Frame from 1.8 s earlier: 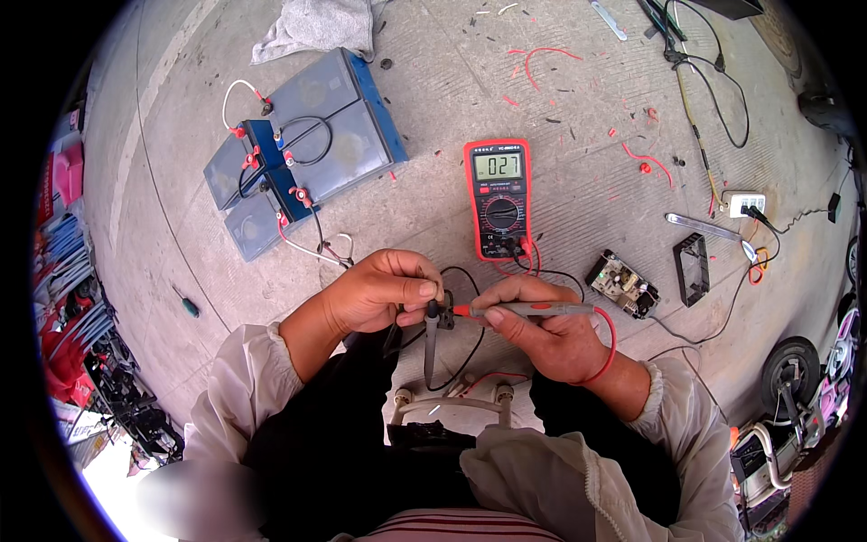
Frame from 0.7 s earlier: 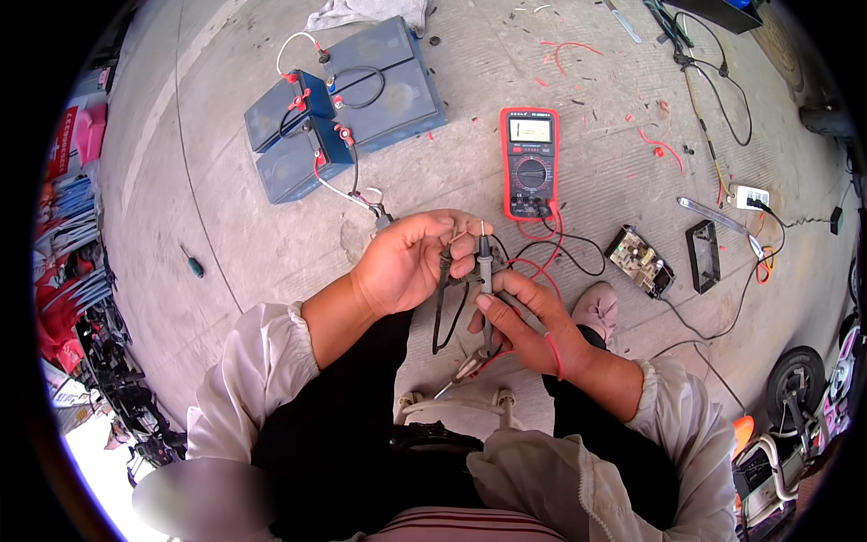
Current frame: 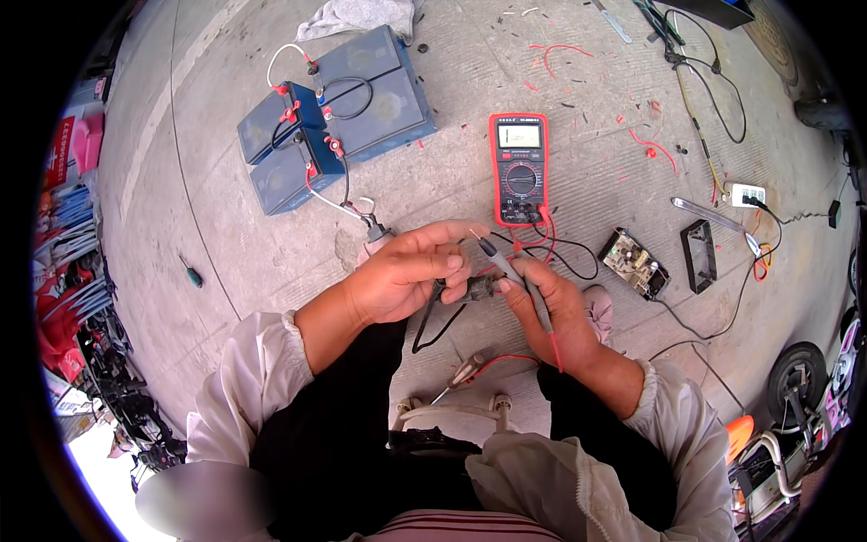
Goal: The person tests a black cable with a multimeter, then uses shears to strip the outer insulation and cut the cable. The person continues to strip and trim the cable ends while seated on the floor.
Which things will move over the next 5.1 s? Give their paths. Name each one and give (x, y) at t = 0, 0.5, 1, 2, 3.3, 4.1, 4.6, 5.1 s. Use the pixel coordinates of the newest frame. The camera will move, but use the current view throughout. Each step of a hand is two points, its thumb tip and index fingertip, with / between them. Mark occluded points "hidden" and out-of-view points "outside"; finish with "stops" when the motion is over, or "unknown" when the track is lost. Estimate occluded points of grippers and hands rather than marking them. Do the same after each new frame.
black cable with plug: (467, 289) (461, 306) (460, 297) (424, 260) (435, 277) stops
grey test probe with red tip: (539, 306) (537, 291) (535, 284) (536, 305) (527, 286) (531, 278) (526, 285) (537, 283)
grey test probe with black tip: (504, 266) (500, 279) (498, 270) (480, 244) (502, 249) stops
left hand: (460, 256)/(489, 236) (456, 277)/(457, 277) (451, 257)/(448, 269) (395, 222)/(391, 225) (424, 235)/(415, 240) (425, 233)/(416, 238) stops
right hand: (506, 288)/(508, 284) (517, 293)/(515, 277) (522, 289)/(516, 263) (519, 315)/(509, 283) (501, 298)/(497, 268) (509, 285)/(501, 265) (499, 295)/(496, 265) (517, 283)/(507, 271)

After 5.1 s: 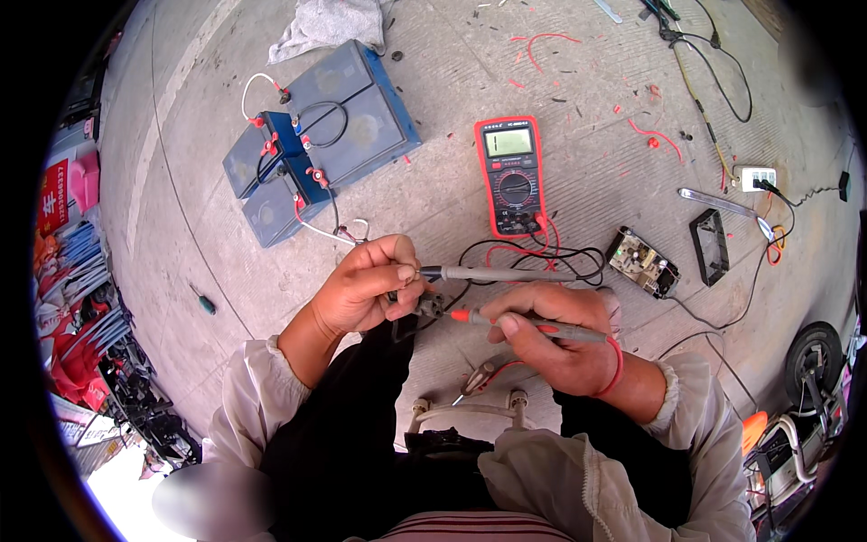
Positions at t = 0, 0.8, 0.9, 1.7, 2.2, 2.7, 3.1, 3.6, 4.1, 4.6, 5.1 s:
grey test probe with red tip: (526, 325) (518, 324) (519, 324) (515, 324) (512, 329) (532, 324) (549, 330) (542, 313) (526, 315) (518, 318) (512, 322)
grey test probe with black tip: (493, 275) (496, 282) (497, 282) (496, 280) (499, 281) (490, 255) (475, 270) (477, 269) (491, 254) (495, 259) (496, 262)
right hand: (504, 326)/(494, 314) (496, 326)/(485, 324) (496, 325)/(485, 325) (494, 325)/(484, 323) (492, 333)/(482, 326) (515, 319)/(510, 318) (515, 309)/(496, 271) (509, 304)/(500, 257) (516, 326)/(501, 299) (497, 327)/(490, 303) (489, 331)/(482, 306)

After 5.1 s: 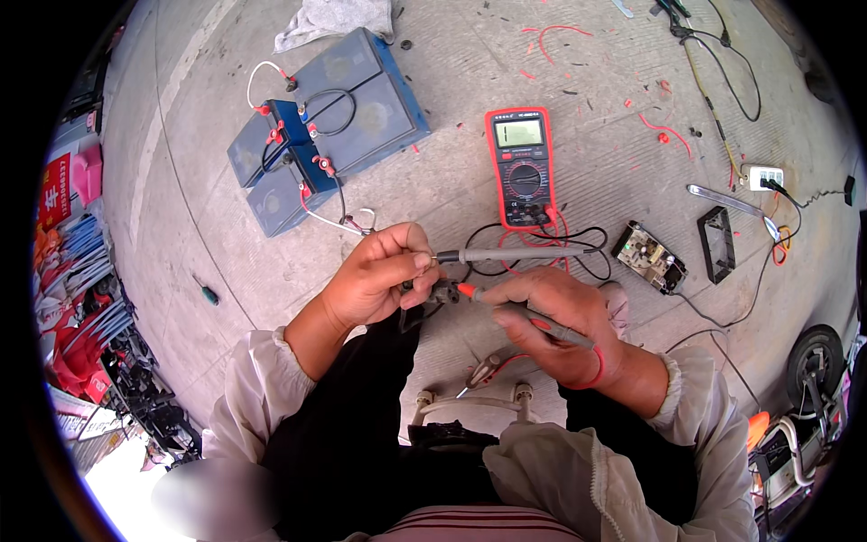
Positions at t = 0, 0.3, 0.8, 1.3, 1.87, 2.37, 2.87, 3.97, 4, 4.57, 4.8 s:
black cable with plug: (442, 293) (443, 291) (445, 294) (445, 294) (447, 293) (442, 288) (441, 285) (454, 281) stops
grey test probe with red tip: (524, 314) (525, 315) (527, 309) (523, 310) (546, 303) (535, 313) (517, 327) (545, 273) (545, 278) (532, 286) (532, 285)
left hand: (423, 256)/(419, 261) (425, 259)/(419, 262) (428, 260)/(425, 263) (429, 261)/(425, 266) (430, 258)/(427, 263) (424, 254)/(417, 261) (422, 247)/(417, 256) (436, 250)/(437, 259) (434, 247)/(437, 255) (437, 257)/(449, 258) (437, 255)/(446, 256)
right hand: (501, 323)/(494, 297) (502, 321)/(496, 298) (501, 315)/(498, 297) (497, 320)/(495, 297) (527, 295)/(514, 292) (514, 313)/(506, 303) (494, 332)/(490, 315) (537, 277)/(534, 246) (537, 277)/(533, 247) (525, 288)/(522, 260) (526, 289)/(523, 260)

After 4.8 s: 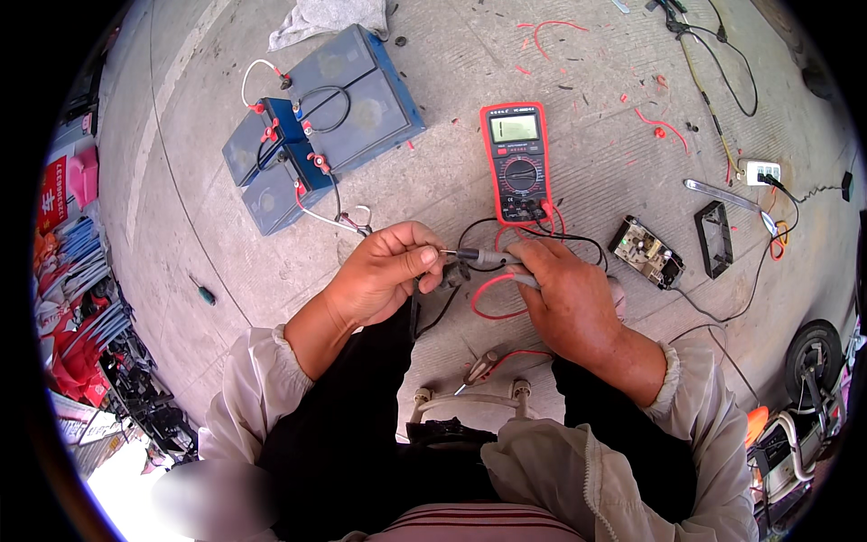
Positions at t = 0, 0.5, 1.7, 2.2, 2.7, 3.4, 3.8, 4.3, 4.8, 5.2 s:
black cable with plug: (452, 274) (454, 273) (437, 268) (442, 278) (437, 280) (441, 291) stops
grey test probe with red tip: (528, 280) (523, 280) (525, 283) (522, 288) (515, 298) (530, 273) stops
grey test probe with black tip: (493, 257) (490, 257) (490, 246) (484, 256) (481, 258) (477, 266) stops
left hand: (431, 250)/(441, 252) (434, 249)/(441, 250) (424, 236)/(420, 248) (431, 246)/(427, 253) (430, 244)/(425, 253) (438, 255)/(435, 264) stops
right hand: (523, 284)/(519, 255) (524, 287)/(515, 255) (520, 285)/(512, 281) (510, 293)/(505, 290) (503, 303)/(497, 294) (535, 245)/(512, 273) (534, 248)/(511, 277) stops

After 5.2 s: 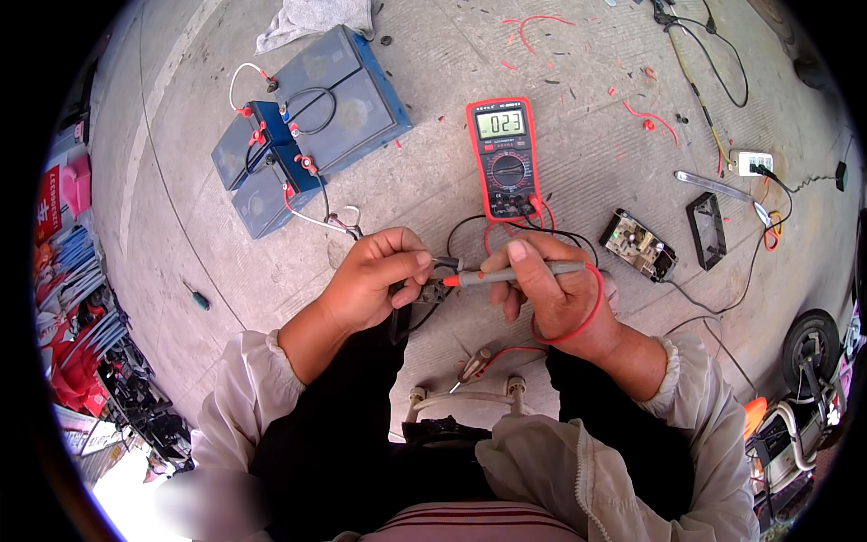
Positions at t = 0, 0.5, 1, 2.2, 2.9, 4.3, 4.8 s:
black cable with plug: (429, 293) (432, 295) (433, 295) (445, 281) (446, 280) (438, 275) (438, 281)
left hand: (423, 255)/(421, 262) (427, 257)/(424, 265) (428, 256)/(424, 264) (420, 263)/(443, 256) (434, 265)/(453, 254) (425, 248)/(442, 244) (427, 253)/(443, 251)

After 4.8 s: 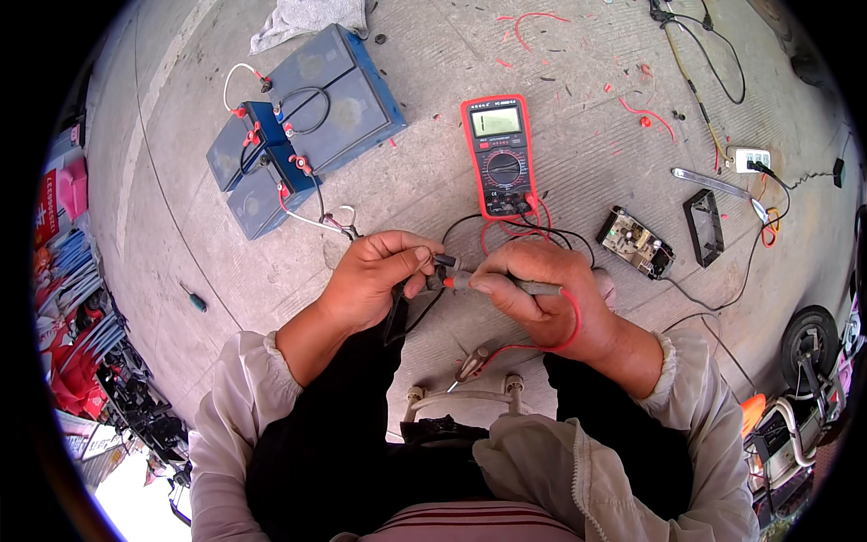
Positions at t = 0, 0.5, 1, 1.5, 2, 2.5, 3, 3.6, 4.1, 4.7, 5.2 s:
black cable with plug: (433, 280) (436, 292) (431, 281) (427, 282) (433, 295) (429, 287) (429, 291) (428, 287) (430, 299) (429, 303) (428, 326)
grey test probe with red tip: (501, 285) (513, 266) (510, 280) (504, 285) (514, 271) (500, 304) (506, 286) (497, 305) (503, 291) (483, 334) (527, 350)
grey test probe with black tip: (463, 266) (472, 279) (465, 265) (463, 267) (475, 283) (463, 273) (466, 276) (464, 271) (466, 281) (463, 287) (479, 320)
left hand: (422, 252)/(438, 250) (432, 262)/(449, 262) (421, 250)/(438, 247) (420, 252)/(436, 248) (429, 263)/(446, 264) (421, 257)/(440, 254) (424, 258)/(442, 257) (422, 255)/(440, 254) (426, 264)/(443, 263) (424, 269)/(441, 267) (421, 295)/(438, 293)
right hand: (480, 288)/(490, 280) (517, 227)/(502, 270) (498, 271)/(494, 278) (490, 277)/(487, 283) (520, 227)/(497, 272) (481, 313)/(486, 298) (496, 270)/(490, 285) (485, 310)/(482, 300) (491, 271)/(486, 293) (464, 350)/(486, 333) (541, 312)/(514, 334)

